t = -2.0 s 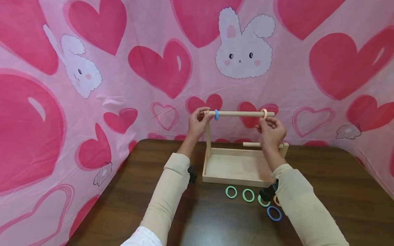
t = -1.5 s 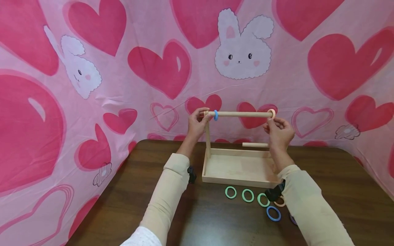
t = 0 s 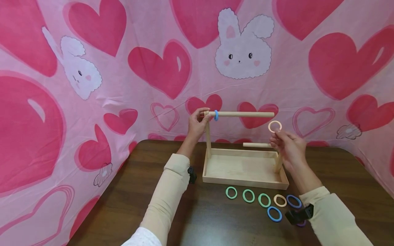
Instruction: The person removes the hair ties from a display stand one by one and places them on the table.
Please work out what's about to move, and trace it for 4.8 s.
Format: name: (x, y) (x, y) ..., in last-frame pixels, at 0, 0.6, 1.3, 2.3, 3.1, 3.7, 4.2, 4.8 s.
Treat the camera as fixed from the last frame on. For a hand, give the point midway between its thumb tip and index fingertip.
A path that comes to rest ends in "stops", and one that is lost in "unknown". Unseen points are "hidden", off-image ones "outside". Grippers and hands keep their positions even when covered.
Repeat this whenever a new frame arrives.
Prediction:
peach hair tie: (275, 126) (265, 146) (252, 186) (252, 218) stops
right hand: (277, 131) (270, 150) (256, 191) (257, 223) (256, 206) (247, 175) (235, 156) (227, 136)

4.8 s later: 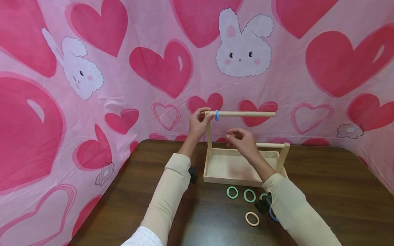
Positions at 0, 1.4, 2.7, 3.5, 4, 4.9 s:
light blue hair tie: (217, 115) (217, 115) (223, 114) (232, 113) (242, 112) (266, 111)
right hand: (227, 135) (217, 119) (224, 117) (231, 116) (241, 115) (265, 114)

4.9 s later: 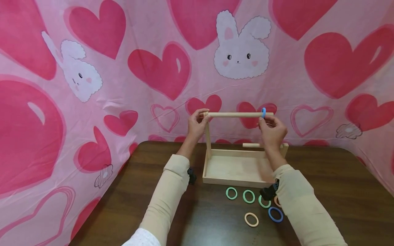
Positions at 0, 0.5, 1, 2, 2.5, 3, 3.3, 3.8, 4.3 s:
light blue hair tie: (264, 113) (272, 114) (281, 113) (281, 125) (267, 140) (252, 160) (244, 173) (229, 195) hidden
right hand: (263, 115) (272, 117) (282, 117) (283, 129) (270, 144) (257, 165) (249, 178) (234, 200) unknown

